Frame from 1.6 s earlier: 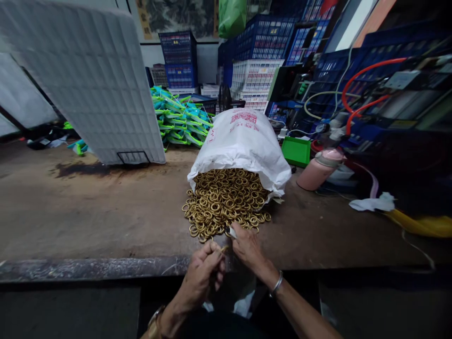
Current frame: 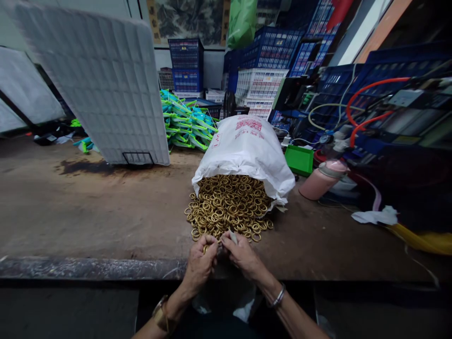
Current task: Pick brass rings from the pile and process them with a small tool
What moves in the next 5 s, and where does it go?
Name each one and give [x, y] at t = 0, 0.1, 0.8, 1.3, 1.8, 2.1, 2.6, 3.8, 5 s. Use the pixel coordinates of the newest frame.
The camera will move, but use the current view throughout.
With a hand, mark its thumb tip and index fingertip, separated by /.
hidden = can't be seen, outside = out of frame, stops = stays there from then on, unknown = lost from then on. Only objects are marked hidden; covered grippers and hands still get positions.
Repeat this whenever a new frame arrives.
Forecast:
small white tool with black tip: [233, 237] [233, 237] [227, 247] [222, 249] [216, 217] [213, 216] [225, 227] [236, 250] [227, 264]
bunch of brass rings: [208, 249] [208, 250] [215, 254] [210, 253] [207, 267] [203, 264] [205, 247] [213, 261] [212, 273]
left hand: [219, 242]/[216, 246] [220, 243]/[218, 247] [220, 243]/[217, 248] [219, 246]/[217, 252] [212, 245]/[214, 253] [207, 243]/[212, 243] [210, 236]/[211, 240] [225, 257]/[225, 264] [225, 264]/[221, 276]
right hand: [222, 237]/[224, 245] [222, 239]/[224, 245] [231, 251]/[224, 250] [231, 252]/[225, 248] [223, 222]/[219, 218] [222, 219]/[218, 217] [220, 224]/[221, 229] [225, 247]/[226, 252] [235, 273]/[224, 266]

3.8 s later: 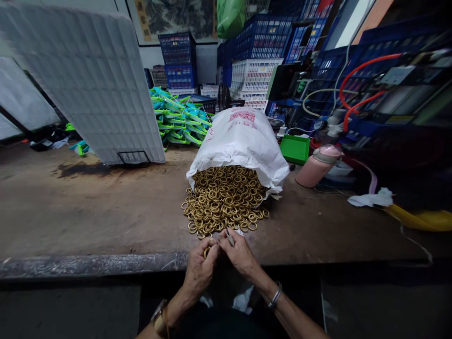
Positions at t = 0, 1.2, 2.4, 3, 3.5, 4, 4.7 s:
small white tool with black tip: [230, 239] [223, 253] [255, 224] [246, 232] [237, 241] [231, 242] [222, 250]
bunch of brass rings: [208, 250] [207, 261] hidden hidden hidden hidden hidden
bunch of brass rings: hidden hidden hidden hidden [223, 247] [218, 249] [213, 251]
left hand: [220, 245]/[220, 252] [219, 252]/[216, 264] unknown
right hand: [220, 236]/[221, 242] [231, 261]/[220, 255] [252, 223]/[249, 220] [224, 187]/[225, 196] [225, 243]/[226, 247] [221, 241]/[224, 248] [229, 255]/[220, 251]

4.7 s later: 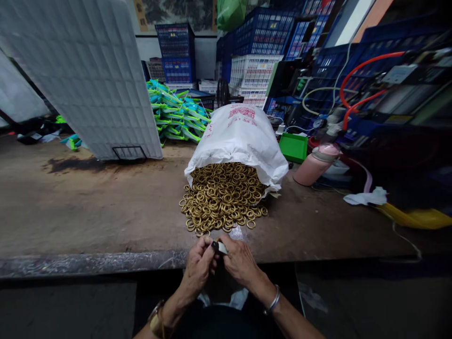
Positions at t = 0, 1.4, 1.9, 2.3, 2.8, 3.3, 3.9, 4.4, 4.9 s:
small white tool with black tip: [220, 248] [233, 240] [230, 241] [224, 247] [226, 238] [237, 211] [241, 213] [229, 222] [225, 220]
bunch of brass rings: [212, 249] [219, 246] [216, 249] [214, 248] [219, 252] [205, 264] [213, 241] [217, 224] [212, 229]
left hand: [216, 244]/[214, 249] [218, 243]/[219, 248] [217, 244]/[217, 255] [218, 244]/[216, 252] [219, 250]/[217, 260] [210, 245]/[214, 245] [214, 232]/[213, 237] [217, 221]/[220, 226] [214, 224]/[214, 234]
right hand: [227, 252]/[218, 249] [223, 239]/[226, 242] [220, 239]/[223, 246] [226, 251]/[221, 253] [233, 246]/[225, 240] [234, 210]/[235, 209] [235, 212]/[235, 213] [222, 221]/[221, 224] [215, 219]/[219, 227]

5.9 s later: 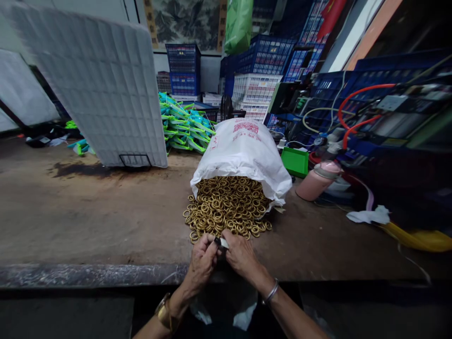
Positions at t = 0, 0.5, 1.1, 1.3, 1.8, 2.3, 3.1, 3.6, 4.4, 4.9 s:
small white tool with black tip: [222, 242] [234, 228] [229, 237] [227, 237] [225, 236] [224, 248] [229, 227] [216, 222] [230, 234] [229, 237]
bunch of brass rings: [213, 247] [215, 245] [209, 256] [212, 251] [215, 252] [214, 257] [206, 275] [200, 273] [215, 245] [214, 249]
left hand: [219, 239]/[216, 247] [215, 238]/[215, 244] [211, 238]/[212, 240] [214, 240]/[214, 245] [217, 243]/[217, 247] [216, 245]/[215, 250] [211, 255]/[213, 263] [207, 254]/[210, 252] [215, 237]/[214, 238] [217, 242]/[216, 249]
right hand: [227, 246]/[222, 242] [226, 229]/[226, 238] [219, 234]/[218, 239] [218, 234]/[217, 239] [216, 235]/[222, 245] [226, 250]/[222, 253] [235, 232]/[227, 228] [225, 224]/[220, 220] [219, 233]/[221, 241] [218, 237]/[220, 245]

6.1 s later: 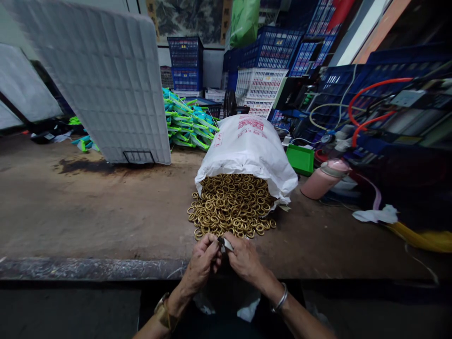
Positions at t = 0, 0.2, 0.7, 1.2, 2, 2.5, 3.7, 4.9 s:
small white tool with black tip: [227, 244] [225, 245] [223, 223] [215, 219] [227, 234] [232, 245] [237, 213] [236, 244]
bunch of brass rings: [216, 251] [215, 252] [206, 260] [201, 256] [209, 245] [217, 256] [213, 272] [220, 250]
left hand: [219, 240]/[217, 246] [219, 241]/[217, 247] [210, 239]/[213, 248] [205, 238]/[205, 243] [215, 236]/[216, 243] [218, 249]/[218, 260] [217, 251]/[220, 257] [225, 246]/[224, 254]
right hand: [234, 251]/[224, 250] [232, 251]/[223, 249] [229, 227]/[224, 224] [218, 220]/[217, 220] [218, 231]/[221, 242] [222, 242]/[223, 251] [244, 219]/[237, 209] [226, 239]/[228, 247]

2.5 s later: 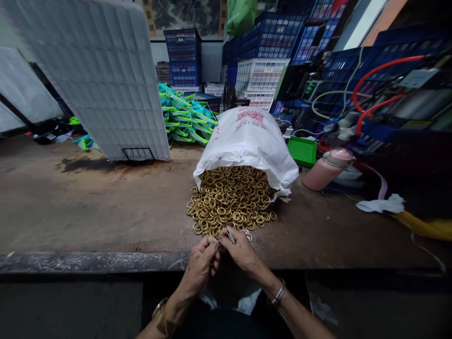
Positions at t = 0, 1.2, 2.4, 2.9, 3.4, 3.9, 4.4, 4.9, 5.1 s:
small white tool with black tip: [230, 236] [236, 206] [235, 235] [236, 234] [226, 245] [224, 244] [223, 245] [233, 217] [223, 211]
bunch of brass rings: [215, 248] [211, 262] [218, 242] [222, 247] [216, 251] [214, 251] [212, 252] [208, 267] [204, 265]
right hand: [220, 234]/[222, 243] [243, 211]/[236, 202] [225, 231]/[227, 239] [226, 231]/[227, 241] [233, 251]/[225, 249] [233, 250]/[225, 247] [230, 250]/[222, 248] [238, 222]/[233, 219] [228, 214]/[226, 212]

